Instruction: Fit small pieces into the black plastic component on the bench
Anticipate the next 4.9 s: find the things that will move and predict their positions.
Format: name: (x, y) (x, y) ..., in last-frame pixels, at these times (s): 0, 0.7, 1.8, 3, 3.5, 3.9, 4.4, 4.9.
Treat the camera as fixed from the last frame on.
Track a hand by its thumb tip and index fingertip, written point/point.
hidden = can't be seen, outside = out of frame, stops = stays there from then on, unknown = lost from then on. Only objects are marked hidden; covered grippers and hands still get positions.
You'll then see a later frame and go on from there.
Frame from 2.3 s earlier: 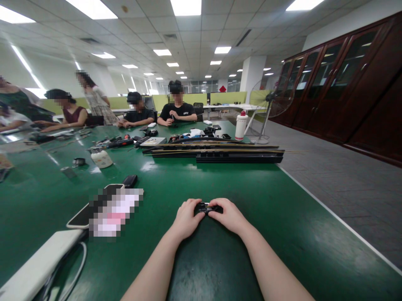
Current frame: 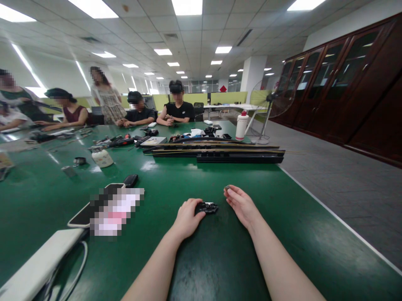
small round metal piece: (226, 188) (222, 190) (209, 207) stops
left hand: (203, 213)/(203, 202) (202, 211)/(203, 201) (202, 211)/(203, 201) (199, 206)/(201, 199) (198, 206)/(201, 198) (199, 208)/(202, 199) (202, 210)/(202, 200) (201, 212)/(202, 202)
right hand: (228, 189)/(228, 187) (223, 192)/(223, 188) (211, 214)/(208, 206) (213, 209)/(209, 201) (215, 212)/(210, 200) (216, 210)/(210, 201) (219, 208)/(209, 201) (219, 207)/(210, 201)

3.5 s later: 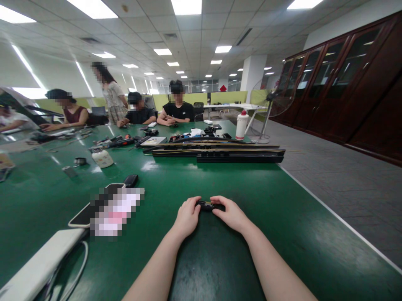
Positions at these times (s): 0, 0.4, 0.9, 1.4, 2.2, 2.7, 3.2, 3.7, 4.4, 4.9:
left hand: (198, 206)/(201, 198) (199, 207)/(202, 199) (201, 209)/(202, 200) (201, 211)/(202, 202) stops
right hand: (215, 211)/(209, 200) (216, 209)/(210, 200) (219, 208)/(209, 201) (219, 207)/(209, 201) (219, 207)/(209, 202) (219, 207)/(210, 201) (220, 206)/(210, 200) (216, 203)/(209, 200) (211, 213)/(208, 207) (212, 207)/(210, 202)

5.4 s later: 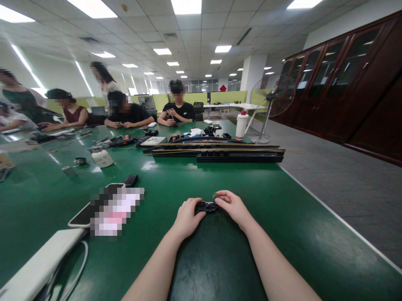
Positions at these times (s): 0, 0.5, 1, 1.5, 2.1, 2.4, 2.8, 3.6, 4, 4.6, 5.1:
small round metal piece: (215, 196) (219, 192) (222, 190) (224, 188) (226, 187) (226, 187) (223, 189) (209, 207) stops
right hand: (215, 199)/(216, 195) (220, 194)/(220, 189) (223, 191)/(223, 187) (225, 190)/(225, 187) (226, 188)/(226, 187) (227, 188)/(226, 187) (223, 190)/(223, 188) (210, 212)/(205, 206) (211, 214)/(206, 208) (212, 214)/(208, 205) (213, 213)/(208, 205)

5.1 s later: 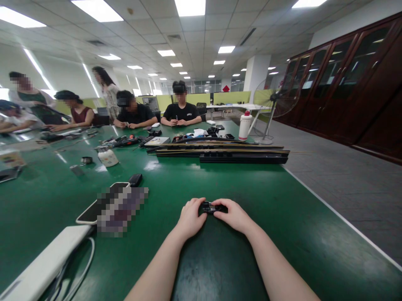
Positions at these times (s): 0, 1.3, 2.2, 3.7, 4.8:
small round metal piece: (212, 207) (213, 206) (212, 206) (228, 190) (221, 193)
right hand: (216, 214)/(211, 205) (216, 214)/(212, 205) (215, 211)/(210, 205) (229, 189)/(228, 186) (221, 194)/(221, 191)

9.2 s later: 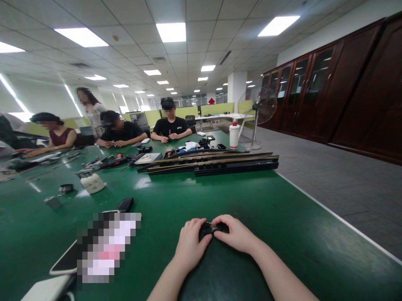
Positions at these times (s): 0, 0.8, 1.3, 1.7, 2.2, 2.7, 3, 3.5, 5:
small round metal piece: (213, 227) (213, 227) (214, 228) (215, 228) (215, 227) (218, 216) (221, 211) (225, 208) (227, 207)
right hand: (217, 233)/(212, 227) (217, 232)/(212, 227) (217, 232)/(212, 226) (218, 233)/(212, 227) (217, 232)/(212, 225) (217, 221)/(216, 214) (223, 213)/(222, 208) (227, 207)/(226, 203) (230, 205)/(229, 202)

